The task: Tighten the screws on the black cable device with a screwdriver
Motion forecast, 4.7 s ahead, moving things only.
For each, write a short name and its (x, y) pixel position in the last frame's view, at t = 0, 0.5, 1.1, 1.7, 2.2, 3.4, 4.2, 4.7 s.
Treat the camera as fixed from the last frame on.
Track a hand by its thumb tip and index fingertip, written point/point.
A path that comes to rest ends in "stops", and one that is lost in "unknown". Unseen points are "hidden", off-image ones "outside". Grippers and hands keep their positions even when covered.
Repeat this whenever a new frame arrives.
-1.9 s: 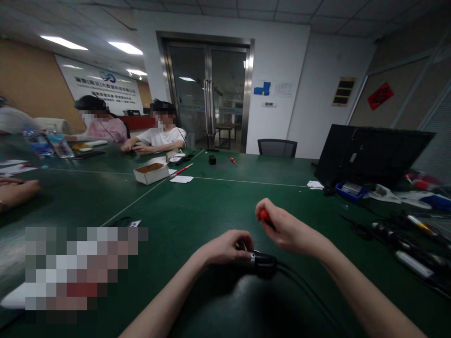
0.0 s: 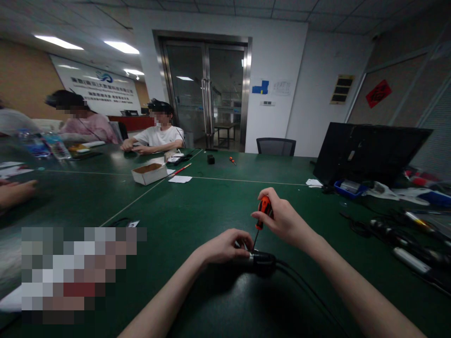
orange-handled screwdriver: (262, 212) (264, 211) (265, 210) (265, 209) (263, 210) (262, 210) (266, 211) (256, 246)
right hand: (255, 214)/(258, 203) (255, 211)/(263, 202) (255, 207)/(265, 201) (255, 206)/(263, 200) (255, 211)/(260, 200) (259, 211)/(256, 198) (263, 216)/(258, 217) (255, 250)/(251, 257)

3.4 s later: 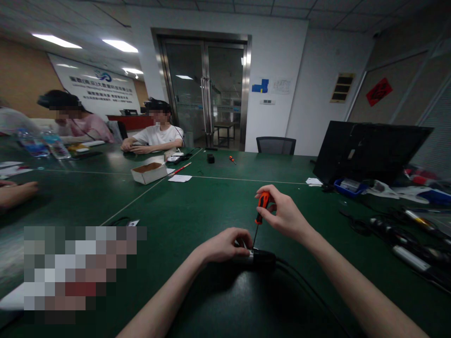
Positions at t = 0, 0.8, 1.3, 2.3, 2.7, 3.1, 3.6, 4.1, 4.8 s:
orange-handled screwdriver: (261, 208) (266, 210) (256, 244) (264, 245) (313, 286) (415, 291) (342, 258) (283, 232) (267, 251)
black and silver cabled device: (252, 256) (251, 256) (249, 255) (253, 260) (283, 286) (378, 274) (388, 256) (397, 264) (397, 264)
left hand: (250, 257)/(251, 252) (250, 257)/(249, 250) (250, 257)/(250, 249) (254, 271)/(249, 257) (265, 250)/(259, 249) (248, 241)/(251, 235) (247, 242)/(252, 238) (246, 242)/(249, 244) (257, 244)/(257, 239)
right hand: (259, 209)/(256, 197) (262, 215)/(258, 215) (255, 248)/(251, 256) (256, 260)/(256, 251) (300, 298)/(298, 290) (388, 282)/(390, 288) (387, 262)/(398, 272) (273, 233)/(270, 227) (259, 244)/(255, 245)

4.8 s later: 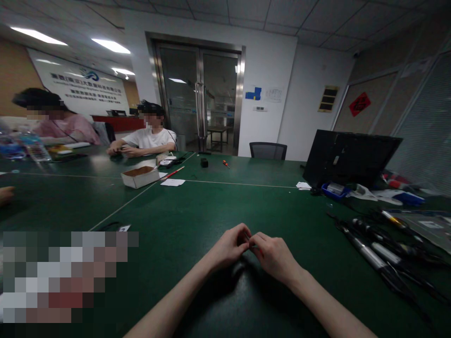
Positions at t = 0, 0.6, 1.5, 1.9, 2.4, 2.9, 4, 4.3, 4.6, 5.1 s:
orange-handled screwdriver: (260, 253) (261, 256) (260, 259) (259, 261) (326, 256) (400, 262) (398, 263) (398, 265) stops
left hand: (250, 246)/(250, 241) (251, 254)/(251, 241) (249, 267)/(253, 249) (247, 270)/(252, 250) (242, 257)/(248, 247) (244, 255)/(248, 247) stops
right hand: (252, 246)/(249, 247) (255, 254)/(244, 255) (253, 259)/(247, 263) (253, 262)/(247, 264) (313, 251)/(306, 255) (384, 258)/(381, 261) (383, 257)/(380, 264) (385, 259)/(382, 266) (388, 258)/(380, 264) (381, 265)/(382, 266)

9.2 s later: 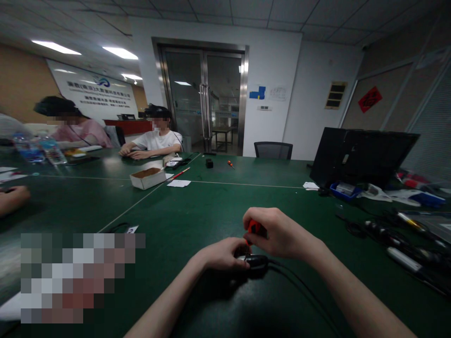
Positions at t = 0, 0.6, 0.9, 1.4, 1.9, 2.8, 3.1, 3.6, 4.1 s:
left hand: (245, 271)/(249, 258) (245, 272)/(248, 258) (246, 272)/(249, 258) (241, 277)/(249, 258) (244, 272)/(253, 256) (245, 271)/(243, 265) (246, 272)/(246, 265) stops

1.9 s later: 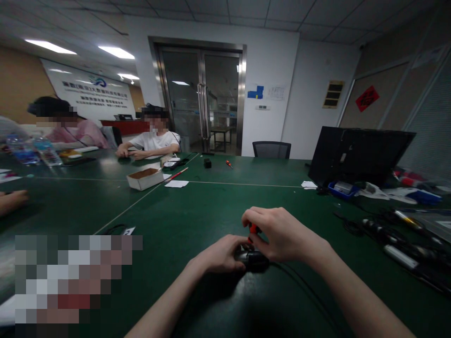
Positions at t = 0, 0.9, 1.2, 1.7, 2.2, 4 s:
left hand: (242, 272)/(251, 256) (243, 271)/(241, 265) (245, 273)/(245, 265) stops
right hand: (254, 236)/(245, 231) (251, 234)/(245, 231) (246, 236)/(246, 227) (245, 238)/(250, 232) (245, 238)/(249, 230) (253, 238)/(250, 234)

